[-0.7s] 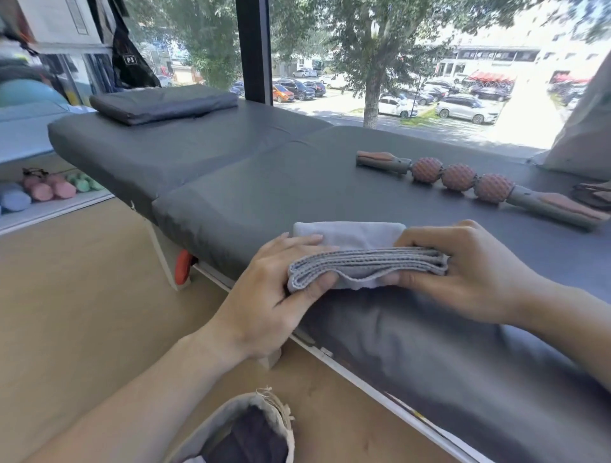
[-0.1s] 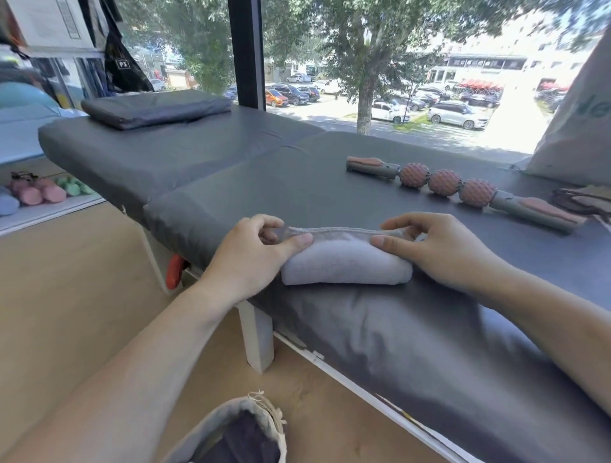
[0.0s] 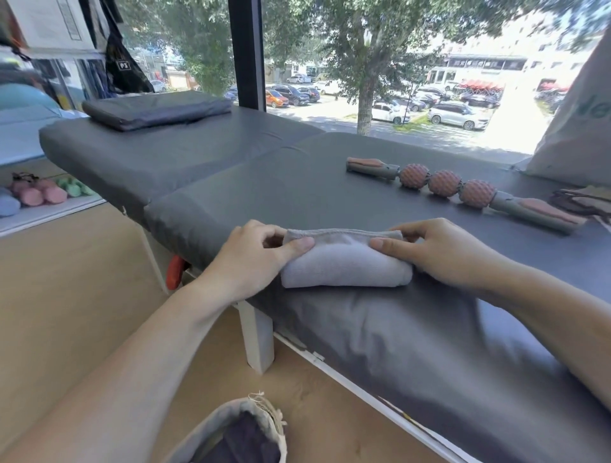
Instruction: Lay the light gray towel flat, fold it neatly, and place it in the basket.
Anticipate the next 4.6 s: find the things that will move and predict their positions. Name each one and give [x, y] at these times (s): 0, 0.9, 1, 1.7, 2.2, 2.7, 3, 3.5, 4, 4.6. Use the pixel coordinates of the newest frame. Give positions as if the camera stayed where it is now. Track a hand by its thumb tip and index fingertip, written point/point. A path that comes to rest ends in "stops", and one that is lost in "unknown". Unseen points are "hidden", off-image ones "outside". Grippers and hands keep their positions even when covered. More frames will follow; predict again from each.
light gray towel: [346, 259] [352, 258] [351, 257] [365, 269] [363, 273] [362, 282] [316, 282] [148, 350] [207, 440] outside
left hand: [314, 238]/[304, 249] [334, 278]/[329, 232] [332, 277]/[330, 234] [354, 259]/[326, 260] [341, 255]/[338, 239] [347, 322]/[329, 284] [291, 314]/[268, 274] [124, 365]/[128, 314] [142, 372]/[142, 344] [157, 372]/[154, 345]
right hand: [371, 239]/[374, 248] [366, 287]/[366, 233] [367, 275]/[364, 233] [388, 246]/[393, 250] [387, 263]/[386, 265] [381, 309]/[384, 280] [342, 313]/[343, 271] [131, 381]/[154, 321] [200, 451]/[210, 426] outside

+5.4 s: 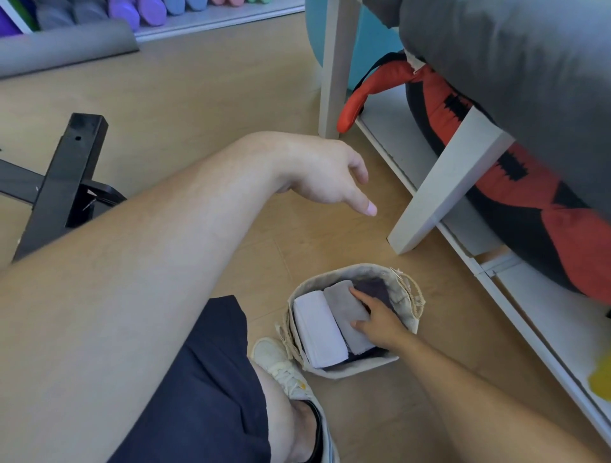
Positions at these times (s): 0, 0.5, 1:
light gray towel: [349, 317] [343, 309] [341, 305]
left hand: [377, 206]/[366, 178] [385, 211]/[374, 181] [392, 212]/[379, 182]
right hand: [353, 323]/[350, 287] [340, 315]/[349, 290] [327, 314]/[337, 291]

